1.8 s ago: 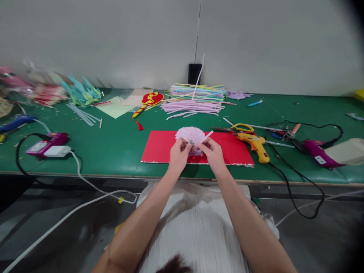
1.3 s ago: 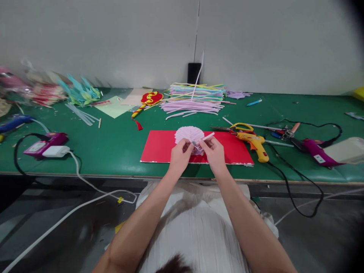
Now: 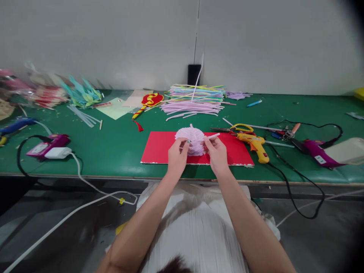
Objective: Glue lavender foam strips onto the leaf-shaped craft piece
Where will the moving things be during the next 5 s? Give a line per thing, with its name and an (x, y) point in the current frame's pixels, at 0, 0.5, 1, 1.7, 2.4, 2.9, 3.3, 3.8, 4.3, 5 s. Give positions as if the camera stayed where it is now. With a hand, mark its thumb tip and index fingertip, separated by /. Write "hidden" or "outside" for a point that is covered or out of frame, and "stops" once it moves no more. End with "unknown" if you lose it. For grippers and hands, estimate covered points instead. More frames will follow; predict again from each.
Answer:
lavender leaf-shaped craft piece: (191, 140) (190, 141) (193, 136) (188, 131) (187, 131) (186, 130) (186, 130) (187, 129) (188, 129) (188, 132)
short lavender strip: (211, 136) (207, 138) (208, 138) (200, 139) (199, 142) stops
left hand: (186, 143)/(188, 141) (179, 145)/(177, 139) (191, 140)/(186, 133) (174, 132)/(182, 130) (183, 135)/(184, 135) (180, 134)/(182, 132) (180, 134)/(182, 132) (185, 137)/(183, 132) (193, 146)/(186, 135) (186, 143)/(182, 136)
right hand: (205, 137)/(206, 142) (200, 139)/(203, 142) (201, 138)/(204, 142) (192, 145)/(196, 149) (192, 145)/(197, 147) (196, 143)/(200, 143) (196, 144)/(205, 138) (196, 145)/(199, 142) (198, 143)/(201, 141) (198, 142)/(200, 143)

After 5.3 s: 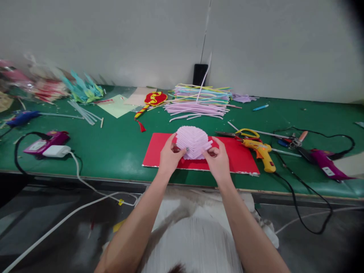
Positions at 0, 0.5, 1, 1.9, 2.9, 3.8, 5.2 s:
left hand: (187, 150)/(177, 133) (184, 154)/(183, 145) (195, 181)/(194, 163) unknown
right hand: (202, 150)/(212, 138) (202, 156)/(205, 149) (204, 155)/(208, 147) (200, 172)/(200, 160) (203, 172)/(202, 161) (205, 171)/(202, 160) (206, 171)/(203, 159)

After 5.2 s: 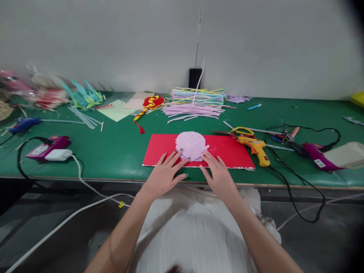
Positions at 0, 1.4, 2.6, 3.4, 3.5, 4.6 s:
yellow hot glue gun: (256, 147) (224, 153) (215, 153) (218, 152) (220, 152) (226, 151)
left hand: (186, 175)/(188, 160) (189, 155)/(189, 156) stops
right hand: (203, 167)/(200, 156) (221, 162)/(231, 155) (218, 162)/(222, 156) (221, 161)/(225, 156) (223, 161)/(226, 156) (228, 159)/(233, 156)

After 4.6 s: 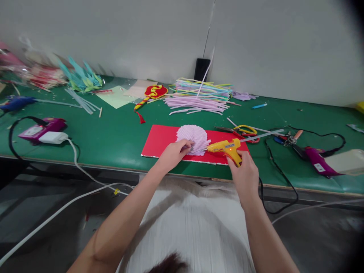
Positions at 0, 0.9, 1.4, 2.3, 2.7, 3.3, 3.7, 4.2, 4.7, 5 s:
yellow hot glue gun: (229, 148) (232, 147) (234, 147) (260, 151) stops
right hand: (229, 156)/(234, 153) (232, 156)/(237, 153) (233, 156)/(239, 153) (232, 146)/(232, 145) (209, 145)/(208, 143) (211, 149)/(204, 145) (208, 147)/(204, 146) (208, 147)/(205, 147) stops

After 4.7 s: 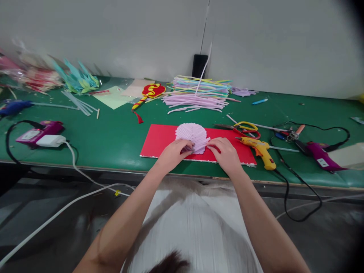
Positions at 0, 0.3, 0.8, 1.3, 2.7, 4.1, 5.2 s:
left hand: (190, 153)/(193, 150) (190, 151)/(192, 151) (186, 149)/(193, 144) (189, 170)/(194, 154) (188, 151)/(190, 151) stops

